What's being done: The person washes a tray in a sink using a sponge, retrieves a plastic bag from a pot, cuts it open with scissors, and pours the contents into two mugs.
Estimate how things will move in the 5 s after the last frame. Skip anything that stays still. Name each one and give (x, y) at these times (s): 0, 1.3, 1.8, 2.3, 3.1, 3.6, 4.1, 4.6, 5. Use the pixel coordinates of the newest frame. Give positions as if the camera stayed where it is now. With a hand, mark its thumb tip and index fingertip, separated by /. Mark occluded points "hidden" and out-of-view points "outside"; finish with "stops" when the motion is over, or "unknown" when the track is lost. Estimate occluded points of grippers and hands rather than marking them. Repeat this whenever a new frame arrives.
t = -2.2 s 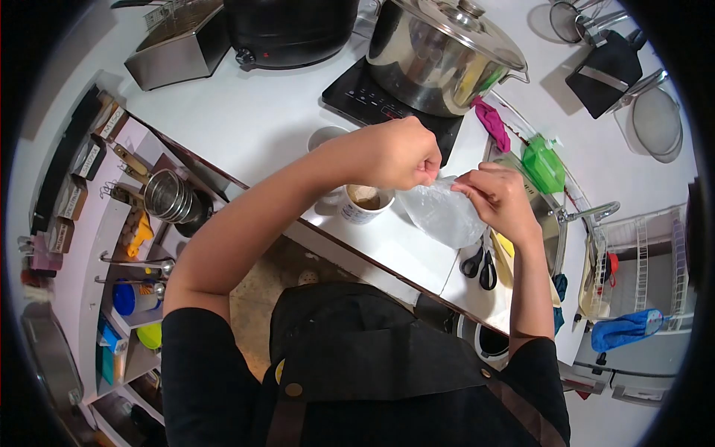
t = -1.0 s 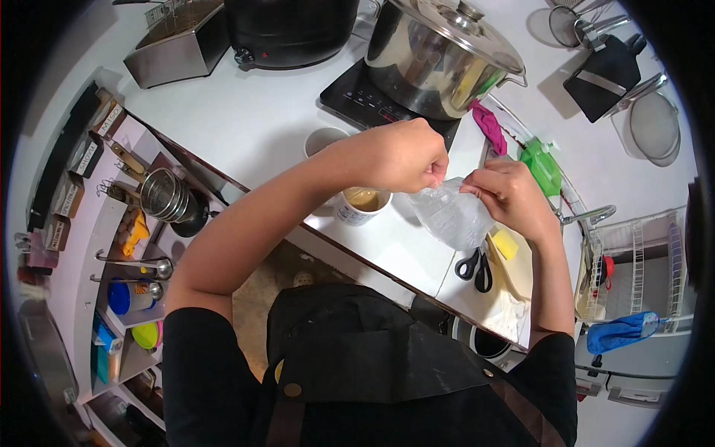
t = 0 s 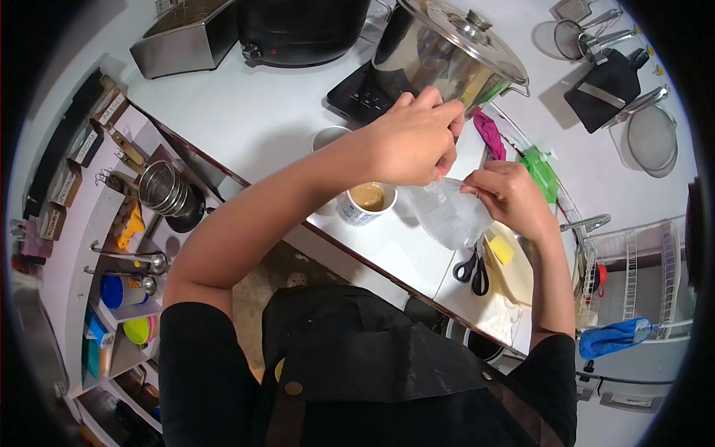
clear plastic bag: (449, 213) (446, 215) (438, 211) (435, 208) (451, 184) (383, 166) (299, 162) (313, 150) (319, 144)
left hand: (432, 171)/(433, 170) (427, 180)/(426, 176) (420, 179)/(419, 174) (427, 171)/(427, 170) (377, 130)/(378, 101) (281, 200)/(286, 193) (262, 234)/(259, 211) (290, 200)/(287, 179) (295, 187)/(297, 169)
right hand: (477, 194)/(471, 187) (469, 194)/(464, 185) (461, 191)/(459, 182) (447, 193)/(458, 180) (476, 156)/(485, 162) (418, 141)/(432, 148) (333, 143)/(343, 156) (339, 136)/(348, 149) (347, 133)/(360, 141)

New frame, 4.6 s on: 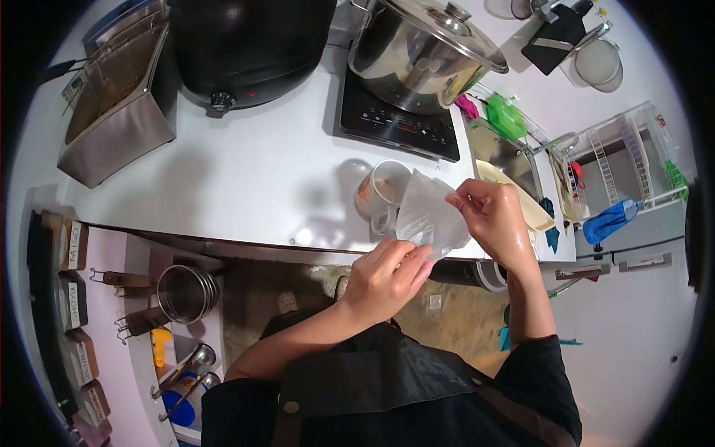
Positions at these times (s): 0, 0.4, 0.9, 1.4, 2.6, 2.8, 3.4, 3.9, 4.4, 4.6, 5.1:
clear plastic bag: (430, 215) (424, 203) (418, 201) (446, 231) (478, 215) (474, 209) (474, 207) (482, 211) stops
left hand: (426, 263)/(425, 249) (423, 250)/(432, 238) (422, 247)/(424, 238) (442, 183)/(467, 156) (471, 169)/(478, 169) (461, 164)/(466, 167) (457, 170)/(462, 171) (463, 182)/(468, 181) stops
right hand: (453, 198)/(461, 205) (443, 186)/(453, 188) (439, 188)/(449, 193) (459, 199)/(461, 199) (505, 194)/(520, 185) (504, 188)/(520, 182) (512, 181)/(529, 178) (522, 177)/(538, 178) (525, 178)/(541, 177) (525, 174)/(541, 175) (526, 168)/(542, 170)

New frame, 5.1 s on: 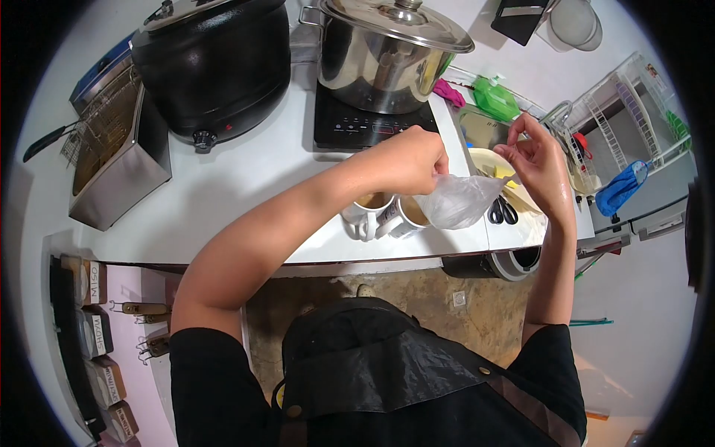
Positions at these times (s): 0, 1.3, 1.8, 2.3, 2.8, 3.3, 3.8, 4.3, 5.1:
clear plastic bag: (460, 199) (453, 194) (446, 198) (437, 195) (440, 195) (457, 194) (470, 212) (463, 204) (454, 200)
left hand: (429, 180)/(439, 175) (424, 180)/(437, 166) (415, 179)/(429, 167) (404, 179)/(422, 167) (410, 180)/(428, 167) (431, 175)/(447, 166) (442, 200)/(452, 196) (433, 195)/(436, 194) (431, 191)/(432, 188)
right hand: (497, 147)/(515, 145) (486, 141)/(501, 133) (482, 149)/(497, 142) (467, 143)/(482, 133) (469, 142)/(483, 130) (505, 149)/(520, 147) (495, 166)/(509, 160) (485, 158)/(498, 147) (478, 148)/(489, 137)

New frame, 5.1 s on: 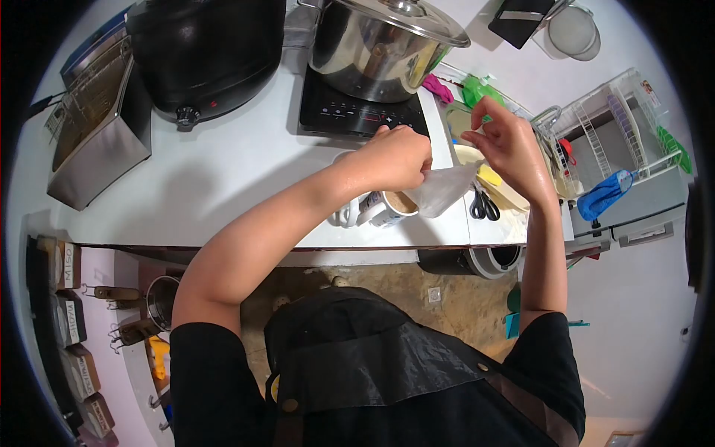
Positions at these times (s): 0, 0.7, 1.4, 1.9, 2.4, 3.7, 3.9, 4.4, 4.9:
clear plastic bag: (442, 188) (446, 162) (397, 151) (397, 158) (402, 154) (529, 148) (534, 152) (562, 168) (547, 276)
left hand: (418, 178)/(419, 175) (433, 148)/(432, 142) (435, 124)/(424, 114) (439, 123)/(427, 117) (426, 127)/(409, 120) (518, 136)/(509, 137) (519, 140)/(511, 143) (562, 174)/(561, 169) (501, 267)/(500, 261)
right hand: (470, 136)/(482, 126) (495, 105)/(509, 104) (442, 78)/(443, 65) (427, 155)/(425, 148) (439, 143)/(440, 141) (546, 148)/(545, 147) (553, 146)/(553, 145) (559, 176)/(561, 167) (551, 278)/(548, 282)

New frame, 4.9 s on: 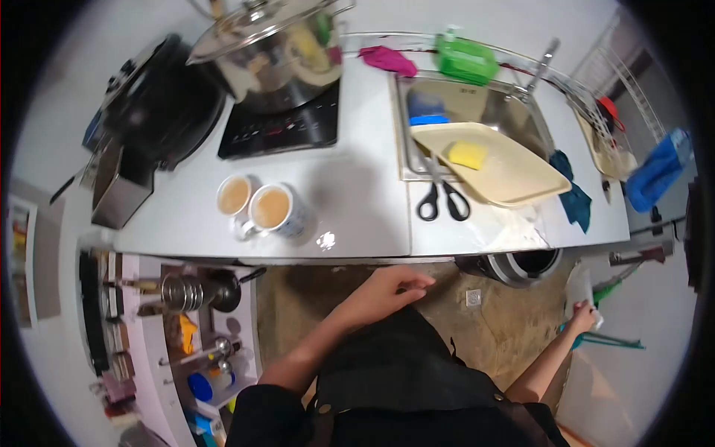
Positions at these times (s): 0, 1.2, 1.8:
white mug with orange print: (236, 198) (232, 201) (202, 219)
left hand: (423, 294)/(430, 282) (222, 227)/(235, 230) (192, 241)/(202, 245)
right hand: (585, 298)/(581, 302) (249, 268)/(247, 235) (251, 251)/(257, 260)

